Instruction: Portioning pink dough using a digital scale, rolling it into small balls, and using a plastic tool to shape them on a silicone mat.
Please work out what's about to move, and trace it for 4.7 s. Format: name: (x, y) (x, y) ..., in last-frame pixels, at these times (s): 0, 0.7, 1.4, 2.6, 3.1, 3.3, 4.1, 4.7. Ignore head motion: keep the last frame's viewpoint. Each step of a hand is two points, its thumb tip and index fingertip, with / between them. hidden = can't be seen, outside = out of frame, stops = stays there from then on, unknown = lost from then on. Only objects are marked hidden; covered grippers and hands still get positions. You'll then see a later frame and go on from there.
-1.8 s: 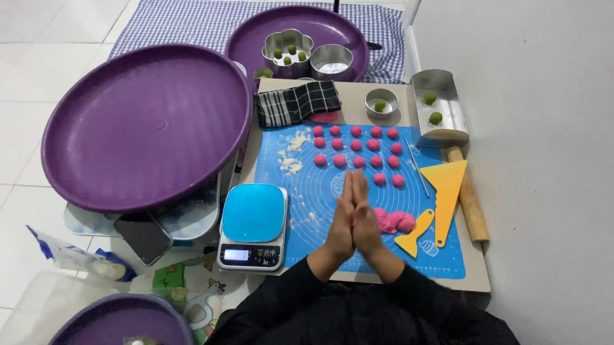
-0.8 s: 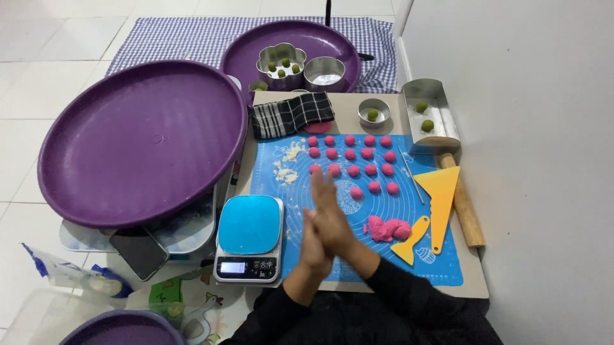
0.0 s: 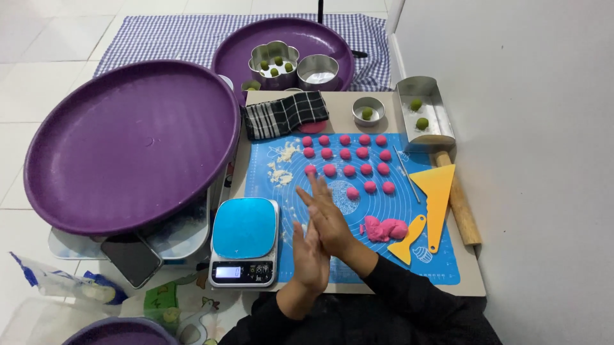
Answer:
left hand: (291, 222)/(323, 200) (263, 220)/(302, 190) (269, 218)/(314, 198) (371, 232)/(361, 203) (370, 229)/(377, 219) (374, 233)/(374, 226) (368, 240)/(365, 238) (362, 233)/(363, 227)
right hand: (309, 214)/(295, 191) (302, 259)/(287, 240) (319, 259)/(303, 242) (422, 224)/(432, 219) (408, 225)/(413, 214) (410, 225)/(411, 213) (417, 230)/(414, 212) (411, 219)/(414, 213)

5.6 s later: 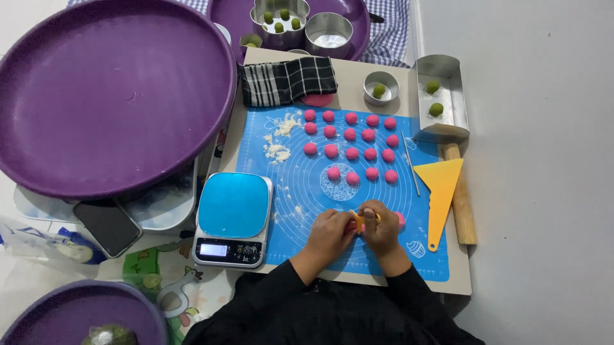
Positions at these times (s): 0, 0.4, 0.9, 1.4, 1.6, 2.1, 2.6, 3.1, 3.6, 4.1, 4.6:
small pink dough piece: hidden hidden (350, 229) (348, 228) (347, 230) (348, 226) (334, 226) hidden hidden hidden (236, 199)
left hand: (354, 231)/(353, 219) (354, 237)/(350, 221) (355, 236)/(352, 224) (351, 234)/(352, 224) (352, 237)/(350, 224) (348, 230)/(353, 219) (330, 219)/(346, 210) (343, 246)/(341, 227) (260, 203)/(267, 195) (242, 191)/(241, 183) (302, 210)/(300, 191)
right hand: (367, 209)/(358, 213) (358, 203)/(353, 210) (359, 210)/(355, 216) (364, 219)/(358, 226) (359, 217)/(353, 223) (379, 202)/(370, 213) (367, 205)/(361, 206) (370, 206)/(362, 206) (364, 205)/(358, 205) stops

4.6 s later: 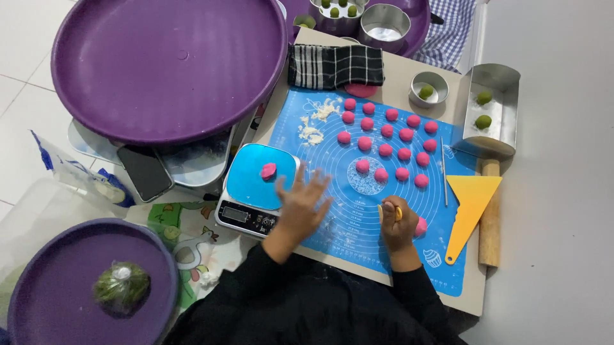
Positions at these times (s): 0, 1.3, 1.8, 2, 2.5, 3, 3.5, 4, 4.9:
small yellow plastic scraper: (391, 213) (391, 215) (389, 216) (390, 215) (379, 225) (392, 232) (385, 225) (388, 222) (410, 220)
left hand: (329, 197)/(330, 177) (363, 219)/(368, 207) (363, 220)/(368, 208) (363, 220)/(367, 209) (362, 220)/(367, 208) (362, 220)/(367, 208) (362, 221)/(362, 212) (362, 221)/(360, 212) (381, 228)/(380, 220)
right hand: (389, 204)/(384, 202) (388, 206)/(382, 204) (384, 208)/(377, 203) (386, 207)/(378, 203) (363, 220)/(361, 209) (375, 244)/(373, 220) (389, 241)/(377, 219) (400, 222)/(386, 216) (417, 210)/(440, 213)

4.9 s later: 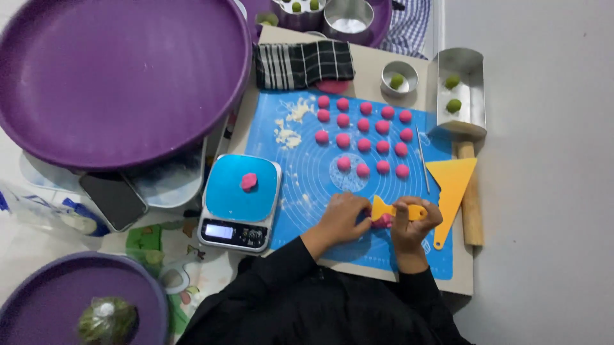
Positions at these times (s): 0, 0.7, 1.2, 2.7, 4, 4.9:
small yellow plastic scraper: (396, 211) (375, 216) (370, 197) (375, 218) (373, 218) (376, 212)
large pink dough lump: (386, 220) (377, 223) (402, 217) stops
left hand: (369, 221)/(368, 214) (368, 220)/(364, 217) (364, 217)/(369, 197) (265, 182)/(263, 182) (246, 186)/(242, 177) (213, 179)/(212, 178)
right hand: (402, 200)/(424, 200) (381, 206)/(383, 205) (375, 196)/(377, 194) (378, 207)/(381, 206) (377, 206)/(382, 204) (376, 202)/(386, 199)

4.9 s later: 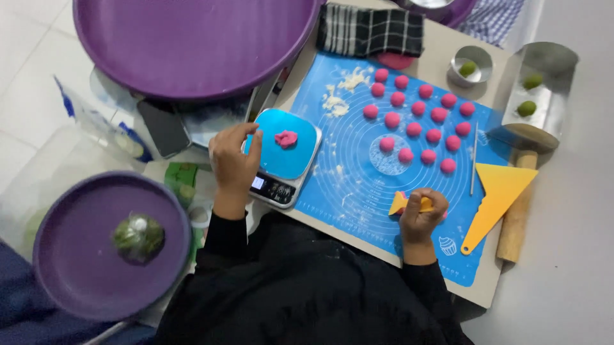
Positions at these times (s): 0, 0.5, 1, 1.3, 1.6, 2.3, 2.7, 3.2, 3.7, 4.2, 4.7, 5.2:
small pink dough piece: (286, 139) (284, 141) (293, 133) (334, 153) (347, 172) (340, 132) (344, 117) (349, 103) (346, 95) (347, 129) (343, 116) (339, 103)
left hand: (259, 131)/(258, 129) (291, 145)/(273, 130) (294, 138)/(291, 131) (323, 151)/(337, 141) (344, 161)/(350, 164) (343, 135)/(345, 110) (340, 105)/(342, 106) (336, 109)/(338, 101) (346, 99)/(342, 98) (352, 143)/(347, 122) (336, 105)/(334, 99) (335, 100)/(336, 100)

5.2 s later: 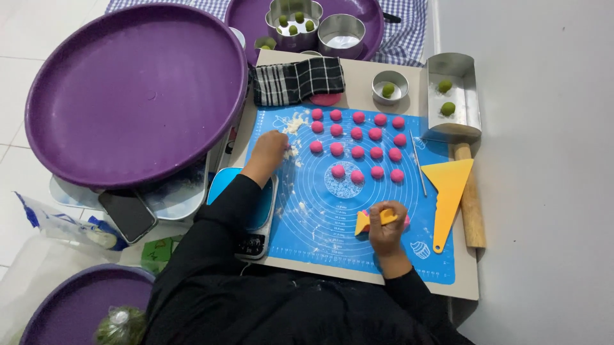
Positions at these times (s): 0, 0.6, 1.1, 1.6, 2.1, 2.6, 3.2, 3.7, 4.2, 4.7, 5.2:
small yellow plastic scraper: (375, 220) (409, 228) (409, 213) (405, 225) stops
small pink dough piece: (287, 148) (313, 179) (322, 198) (326, 217) (320, 214) (320, 207) (328, 210) (319, 210) (332, 215) (325, 221) (324, 204)
left hand: (283, 146)/(284, 145) (310, 173)/(315, 169) (320, 198)/(325, 186) (335, 215)/(335, 211) (321, 214)/(324, 199) (326, 220)/(321, 194) (326, 220)/(329, 207) (324, 213)/(323, 210) (333, 225)/(332, 205) (325, 220)/(328, 223) (317, 210)/(329, 206)
right hand: (373, 209)/(385, 206) (399, 241)/(409, 232) (385, 245)/(395, 231) (326, 226)/(327, 211) (326, 209)/(314, 202) (324, 217)/(317, 205) (323, 215)/(324, 204) (325, 219)/(319, 206) (327, 218)/(331, 204) (323, 226)/(325, 211) (323, 207)/(323, 205)

